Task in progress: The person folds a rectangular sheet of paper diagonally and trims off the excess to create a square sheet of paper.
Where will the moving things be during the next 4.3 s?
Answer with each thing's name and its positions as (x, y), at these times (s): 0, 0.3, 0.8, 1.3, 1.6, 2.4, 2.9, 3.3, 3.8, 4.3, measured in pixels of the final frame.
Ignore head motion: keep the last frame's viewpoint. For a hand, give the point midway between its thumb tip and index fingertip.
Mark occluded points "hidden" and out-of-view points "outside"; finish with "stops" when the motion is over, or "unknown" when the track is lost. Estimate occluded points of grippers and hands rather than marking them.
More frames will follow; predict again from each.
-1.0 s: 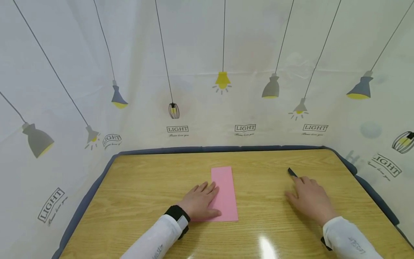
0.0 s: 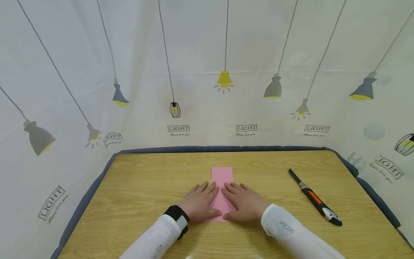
pink paper strip: (224, 193) (223, 193) (225, 193) (240, 193) (245, 193) (261, 193) (265, 191) stops
left hand: (220, 196) (216, 196) (211, 198) stops
right hand: (222, 198) (222, 199) (224, 199) (238, 200) unknown

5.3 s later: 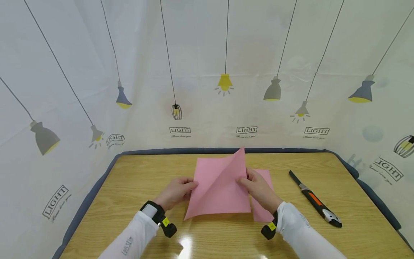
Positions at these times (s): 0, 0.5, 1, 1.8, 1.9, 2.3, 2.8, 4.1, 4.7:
left hand: (199, 181) (192, 180) (190, 183) (191, 185) (192, 185) (192, 185) (193, 184) (210, 198) unknown
right hand: (234, 174) (239, 183) (239, 189) (239, 192) (239, 192) (239, 190) (229, 182) (229, 185) unknown

